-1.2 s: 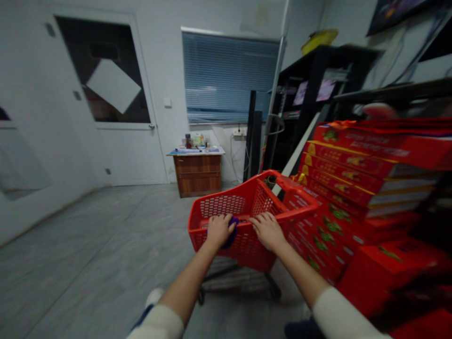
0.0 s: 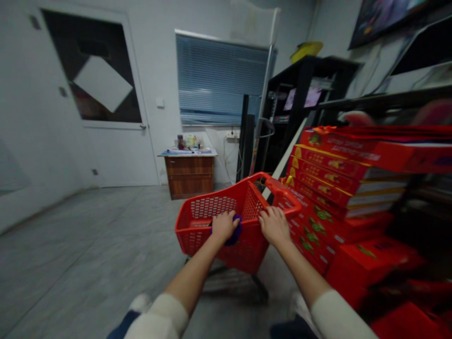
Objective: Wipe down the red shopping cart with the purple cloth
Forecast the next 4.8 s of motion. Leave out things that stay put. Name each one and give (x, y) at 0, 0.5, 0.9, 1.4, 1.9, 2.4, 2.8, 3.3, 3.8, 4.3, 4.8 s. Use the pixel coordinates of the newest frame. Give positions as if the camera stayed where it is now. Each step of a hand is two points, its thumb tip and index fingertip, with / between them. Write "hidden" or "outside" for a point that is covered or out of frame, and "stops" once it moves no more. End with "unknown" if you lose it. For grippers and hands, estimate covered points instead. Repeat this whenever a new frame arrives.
red shopping cart: (235, 222) (234, 222) (234, 222) (232, 220) (232, 219) (231, 219) (228, 217) (228, 213) (230, 215) (235, 216) (237, 219)
purple cloth: (234, 231) (250, 224) (244, 219) (236, 230) (218, 235) (227, 234) (238, 227) (239, 224) (234, 231) (226, 231) (213, 234)
left hand: (239, 219)/(233, 217) (255, 223)/(252, 212) (248, 229)/(254, 223) (255, 244)/(262, 240) (226, 248)/(233, 244) (235, 247)/(242, 241) (244, 241)/(252, 234) (250, 237)/(257, 230) (243, 245)/(251, 239) (232, 239)/(237, 231) (223, 241)/(223, 231)
right hand: (261, 216)/(261, 214) (267, 215)/(265, 214) (265, 215)/(263, 214) (251, 218)/(246, 214) (244, 220)/(240, 220) (243, 223)/(241, 222) (266, 228)/(269, 211) (263, 228)/(279, 219) (263, 239)/(275, 227) (236, 222)/(233, 212) (217, 225)/(216, 215)

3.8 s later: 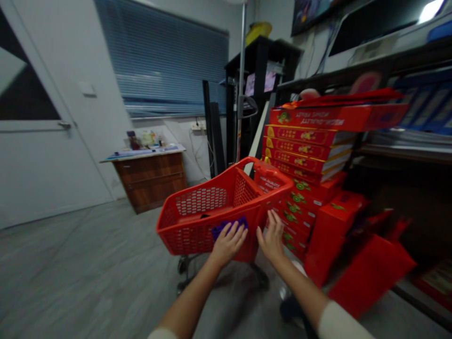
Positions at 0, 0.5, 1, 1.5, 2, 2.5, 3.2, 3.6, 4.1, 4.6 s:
red shopping cart: (219, 212) (224, 211) (228, 214) (230, 216) (233, 216) (228, 217) (232, 220) (234, 223) (238, 227) (244, 232)
purple cloth: (227, 228) (217, 231) (202, 240) (195, 241) (186, 250) (187, 228) (170, 238) (181, 240) (181, 250) (196, 253)
left hand: (240, 240)/(247, 230) (226, 237)/(230, 227) (216, 244)/(214, 233) (196, 247)/(193, 236) (184, 249)/(174, 247) (189, 231)/(186, 220) (173, 221)/(171, 218) (183, 225)/(186, 219) (186, 232)/(186, 229) (198, 235)/(199, 228)
right hand: (260, 226)/(271, 210) (228, 218)/(221, 208) (206, 229)/(202, 216) (206, 227)/(204, 219) (205, 230)/(205, 222) (206, 234)/(205, 225) (206, 243)/(203, 231) (206, 246)/(201, 233) (214, 252)/(206, 235) (231, 250)/(231, 235)

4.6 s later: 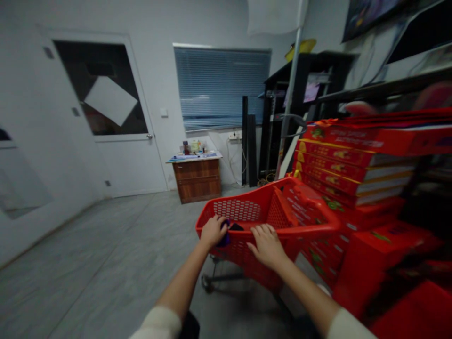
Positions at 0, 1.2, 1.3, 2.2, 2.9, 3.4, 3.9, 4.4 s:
red shopping cart: (261, 232) (256, 225) (256, 225) (255, 223) (252, 222) (246, 221) (244, 216) (249, 211)
purple cloth: (223, 237) (237, 231) (249, 231) (244, 228) (262, 228) (256, 226) (256, 224) (249, 222)
left hand: (226, 225)/(228, 220) (238, 222)/(238, 219) (248, 221)/(248, 218) (245, 216)/(246, 214) (261, 217)/(264, 214) (256, 216)/(259, 213) (257, 212)/(259, 209) (250, 212)/(253, 209)
right hand: (249, 241)/(250, 231) (266, 224)/(264, 222) (266, 224)/(263, 220) (281, 222)/(278, 215) (287, 220)/(284, 216) (292, 221)/(288, 211) (273, 220)/(272, 211) (269, 218)/(269, 204)

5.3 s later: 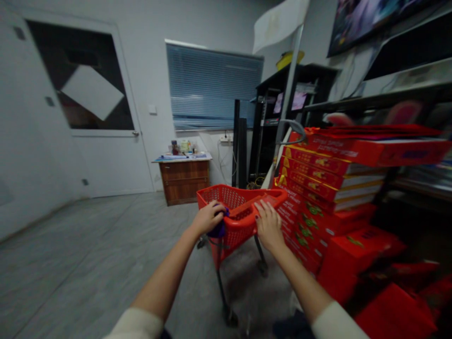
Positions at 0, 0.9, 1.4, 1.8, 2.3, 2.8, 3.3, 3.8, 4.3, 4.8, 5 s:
purple cloth: (218, 226) (205, 223) (219, 214) (218, 212) (227, 218) (222, 211) (230, 216) (227, 216) (229, 216) (223, 222) (212, 211)
left hand: (223, 214)/(227, 213) (234, 216)/(232, 213) (234, 212)/(232, 209) (229, 209)/(227, 207) (235, 205)/(234, 203) (232, 199)/(231, 198) (236, 205)/(235, 202) (233, 209)/(232, 207) (235, 215)/(237, 211) (229, 217)/(230, 212) (223, 221)/(226, 215)
right hand: (259, 216)/(257, 204) (249, 215)/(250, 205) (255, 215)/(252, 205) (263, 216)/(258, 205) (263, 217)/(262, 206) (257, 220)/(255, 211) (262, 224)/(266, 207) (263, 221)/(272, 206) (255, 221)/(258, 209) (241, 220)/(244, 211) (239, 225)/(237, 211)

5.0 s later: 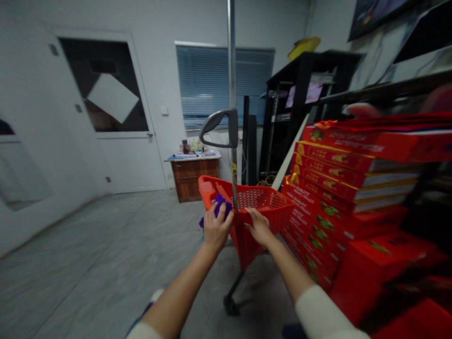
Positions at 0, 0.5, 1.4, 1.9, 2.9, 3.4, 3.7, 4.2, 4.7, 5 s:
red shopping cart: (249, 215) (246, 215) (247, 216) (245, 217) (239, 225) (233, 225) (224, 226) (210, 231) (202, 236) (202, 234)
purple cloth: (219, 208) (217, 215) (219, 221) (214, 218) (219, 223) (215, 223) (206, 228) (208, 242) (195, 244) (193, 245)
left hand: (229, 218)/(233, 212) (224, 228)/(230, 222) (229, 230)/(239, 222) (230, 215)/(233, 209) (228, 211)/(226, 207) (222, 210)/(220, 206) (215, 219)/(213, 207) (217, 231)/(217, 227) (216, 235)/(215, 229) (201, 230)/(200, 226)
right hand: (247, 223)/(245, 208) (243, 229)/(237, 209) (251, 229)/(240, 212) (252, 232)/(244, 214) (238, 238)/(238, 217) (249, 232)/(253, 223) (247, 237)/(251, 230) (239, 242)/(239, 233) (233, 244)/(233, 237) (233, 240)/(234, 238)

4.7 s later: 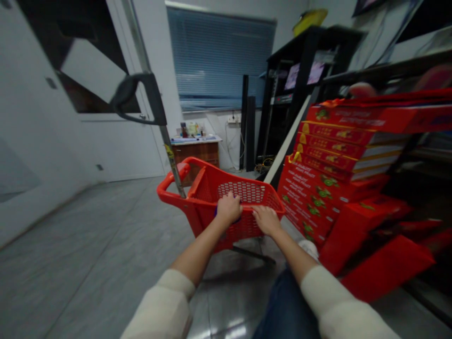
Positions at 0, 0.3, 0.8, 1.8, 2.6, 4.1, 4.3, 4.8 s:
red shopping cart: (225, 207) (225, 205) (222, 200) (215, 191) (213, 191) (214, 189) (216, 187) (220, 186)
purple cloth: (220, 213) (220, 214) (236, 212) (232, 203) (241, 204) (239, 211) (241, 212) (230, 210)
left hand: (240, 204)/(237, 200) (226, 201)/(223, 199) (240, 198)/(236, 197) (237, 194)/(235, 193) (244, 199)/(243, 194) (242, 206)/(240, 202) (243, 209)/(243, 202) (231, 213)/(230, 209)
right hand: (254, 211)/(251, 207) (253, 209)/(251, 208) (258, 205)/(259, 206) (249, 201)/(246, 200) (254, 203)/(252, 205) (249, 210)/(247, 206) (249, 211)/(248, 207) (243, 207)/(243, 207)

